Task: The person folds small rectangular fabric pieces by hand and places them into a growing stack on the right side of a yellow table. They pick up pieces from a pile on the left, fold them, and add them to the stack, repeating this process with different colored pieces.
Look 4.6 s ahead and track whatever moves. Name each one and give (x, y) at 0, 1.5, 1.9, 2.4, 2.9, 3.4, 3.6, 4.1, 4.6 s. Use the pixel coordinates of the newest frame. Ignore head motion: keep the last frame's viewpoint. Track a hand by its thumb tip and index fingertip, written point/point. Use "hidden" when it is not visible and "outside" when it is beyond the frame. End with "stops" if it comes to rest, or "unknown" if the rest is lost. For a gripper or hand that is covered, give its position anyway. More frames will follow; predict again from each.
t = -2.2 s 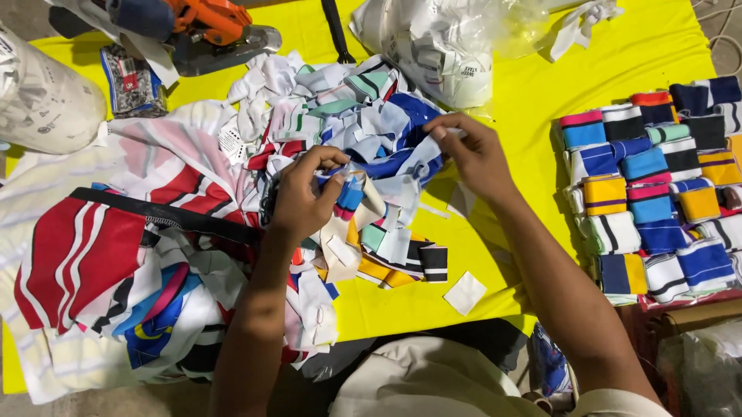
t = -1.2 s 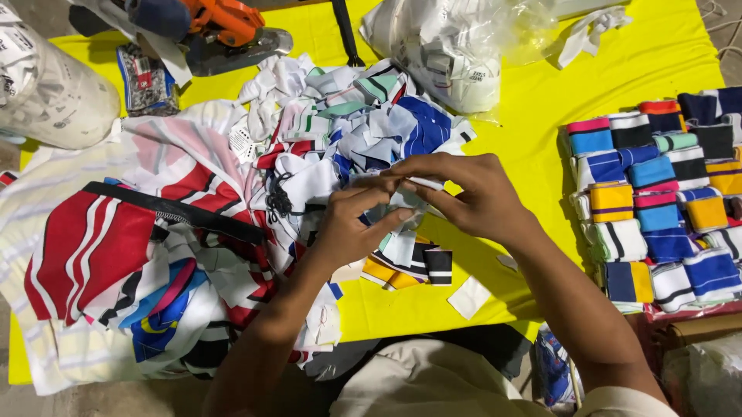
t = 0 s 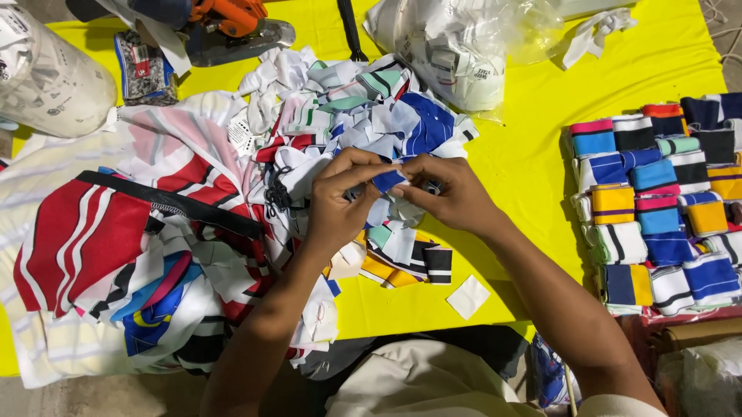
blue fabric strip with white edge: (388, 181) (516, 125) (500, 119) (411, 183) (423, 176) (415, 184) (415, 186) (404, 186) (386, 169)
left hand: (386, 176)/(395, 164) (363, 182)/(356, 179) (361, 181)/(375, 155) (422, 216)/(406, 196) (413, 219)/(423, 208) (409, 211)/(413, 194) (416, 210)/(421, 196) (396, 201)/(395, 204) (391, 178)/(389, 185)
right hand: (398, 190)/(396, 178) (595, 79)/(607, 72) (547, 85)/(553, 78) (421, 170)/(418, 157) (442, 158)/(444, 146) (427, 177)/(425, 163) (425, 179)/(422, 165) (418, 181)/(404, 165) (404, 184)/(391, 180)

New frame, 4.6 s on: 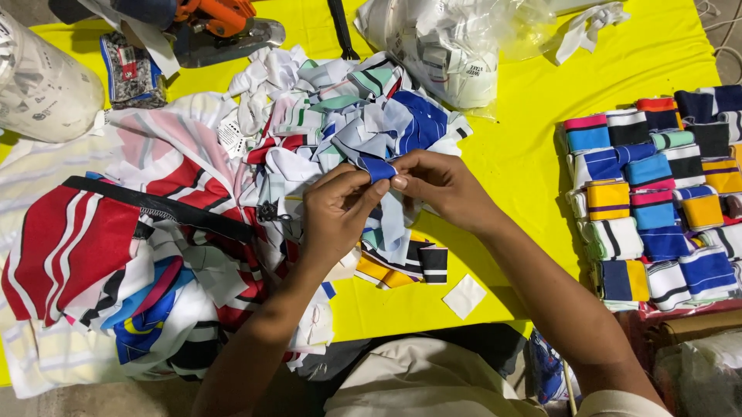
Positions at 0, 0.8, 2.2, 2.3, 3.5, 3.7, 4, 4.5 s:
blue fabric strip with white edge: (378, 170) (394, 196) (380, 179) (381, 181) (382, 179) (377, 179) (377, 183) (405, 175)
left hand: (384, 179)/(381, 186) (377, 190)/(388, 177) (371, 180)/(370, 169) (372, 182)/(372, 169) (376, 182)/(370, 176) (373, 181)/(363, 173) (373, 185)/(365, 175) (401, 202)/(386, 191)
right hand: (397, 184)/(384, 180) (405, 182)/(396, 177) (389, 194)/(380, 176) (391, 194)/(382, 179) (394, 192)/(387, 153) (393, 193)/(383, 180) (398, 191)/(386, 181) (433, 169)/(416, 154)

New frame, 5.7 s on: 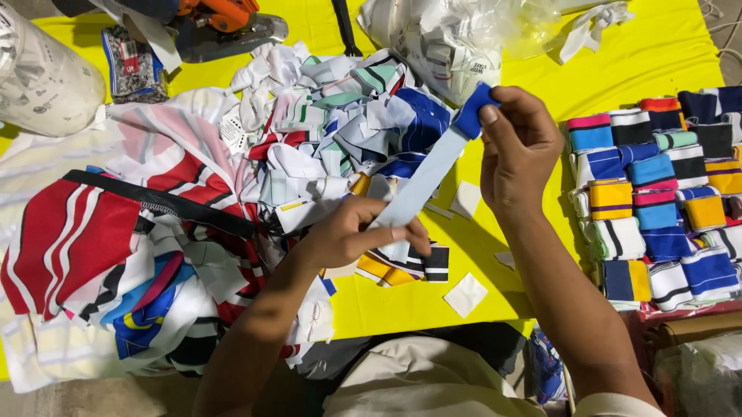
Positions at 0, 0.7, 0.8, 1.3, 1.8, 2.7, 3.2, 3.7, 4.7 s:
blue fabric strip with white edge: (452, 141) (398, 172) (399, 169) (389, 158) (393, 182) (381, 163) (392, 180) (382, 167) (384, 163)
left hand: (405, 233)/(423, 243) (392, 188)/(392, 177) (393, 186)/(393, 177) (382, 172)/(381, 169) (382, 187)/(387, 167) (382, 177)/(379, 154) (367, 173)/(379, 154) (379, 173)/(375, 161) (380, 179)/(364, 139)
right hand: (489, 108)/(501, 87) (407, 180)/(402, 155) (408, 179)/(406, 145) (400, 181)/(390, 160) (407, 178)/(395, 166) (400, 177)/(383, 157) (414, 173)/(396, 161) (390, 187)/(374, 160) (400, 184)/(385, 161)

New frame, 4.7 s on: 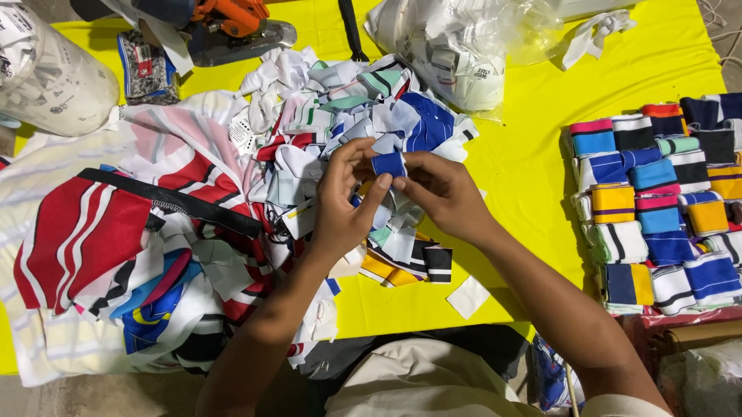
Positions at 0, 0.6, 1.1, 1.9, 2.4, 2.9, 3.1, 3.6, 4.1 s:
blue fabric strip with white edge: (388, 164) (403, 170) (388, 168) (402, 172) (405, 170) (497, 210) (602, 202) outside outside
left hand: (384, 179)/(369, 141) (375, 180)/(380, 143) (394, 187)/(372, 131) (395, 188)/(363, 131) (396, 180)/(401, 169) (493, 203)/(503, 193) (604, 186)/(612, 180) outside outside
right hand: (403, 186)/(389, 163) (418, 170)/(399, 153) (412, 183)/(390, 158) (409, 174)/(395, 142) (408, 174)/(395, 149) (518, 208)/(515, 198) (614, 203)/(620, 192) outside outside

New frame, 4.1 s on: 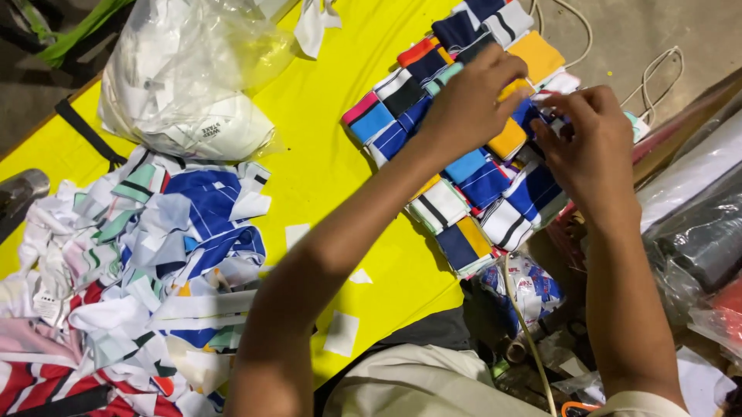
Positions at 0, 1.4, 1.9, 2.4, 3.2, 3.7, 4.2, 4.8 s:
blue fabric strip with white edge: (527, 114) (504, 112) (504, 112) (504, 112) (504, 112) (504, 112) (504, 112) (493, 101)
tangle of black thread: hidden hidden (305, 218) (286, 131) (262, 17) (316, 49) stops
left hand: (527, 89)/(524, 78) (365, 187)/(365, 190) (284, 190)/(283, 196) (394, 224)/(399, 207) outside (299, 51)/(306, 31) (398, 81)/(401, 68) (442, 129)/(453, 115)
right hand: (536, 122)/(543, 97) (534, 95)/(533, 89) (529, 117)/(540, 95) (397, 273)/(381, 146) outside/(324, 5) (369, 6)/outside (549, 84)/(546, 77) (503, 92)/(507, 102)

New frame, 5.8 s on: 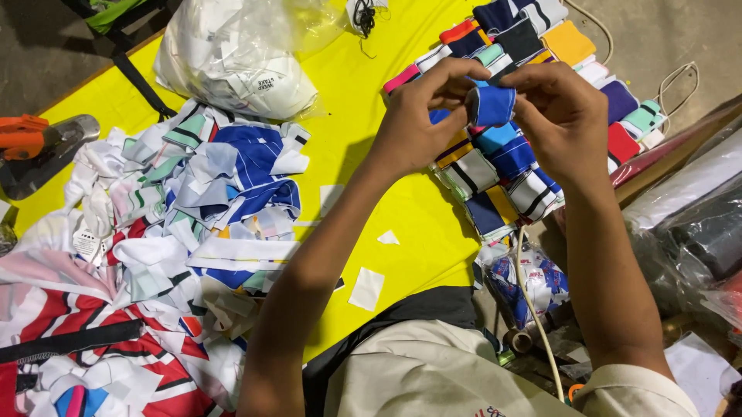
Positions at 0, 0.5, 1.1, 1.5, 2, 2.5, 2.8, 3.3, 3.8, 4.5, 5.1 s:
blue fabric strip with white edge: (493, 104) (467, 97) (510, 95) (566, 87) (576, 89) (564, 96) (556, 98) (556, 98) hidden hidden hidden
yellow, black and white striped fabric strips: (315, 276) (315, 276) (315, 276) (315, 276) (315, 276) (315, 276) (315, 276) (315, 276) (210, 325) (227, 311) (264, 227)
heap of mixed fabric scraps: (180, 205) (180, 205) (180, 205) (180, 205) (180, 205) (180, 205) (180, 205) (180, 205) (180, 205) (178, 215) (222, 182)
left hand: (469, 112)/(485, 74) (470, 97)/(462, 75) (510, 100)/(514, 82) (557, 95)/(571, 69) (575, 80)/(565, 76) (559, 93)/(556, 66) (546, 83)/(535, 69) (254, 236)/(256, 228) (191, 385)/(145, 355) (141, 327)/(127, 313) (110, 284)/(108, 272)
right hand: (506, 97)/(506, 79) (506, 96)/(481, 81) (502, 113)/(515, 79) (570, 100)/(572, 86) (592, 92)/(590, 86) (575, 104)/(581, 100) (592, 88)/(597, 95) (333, 282)/(323, 265) (234, 334)/(228, 317) (184, 275)/(161, 274) (265, 156)/(255, 145)

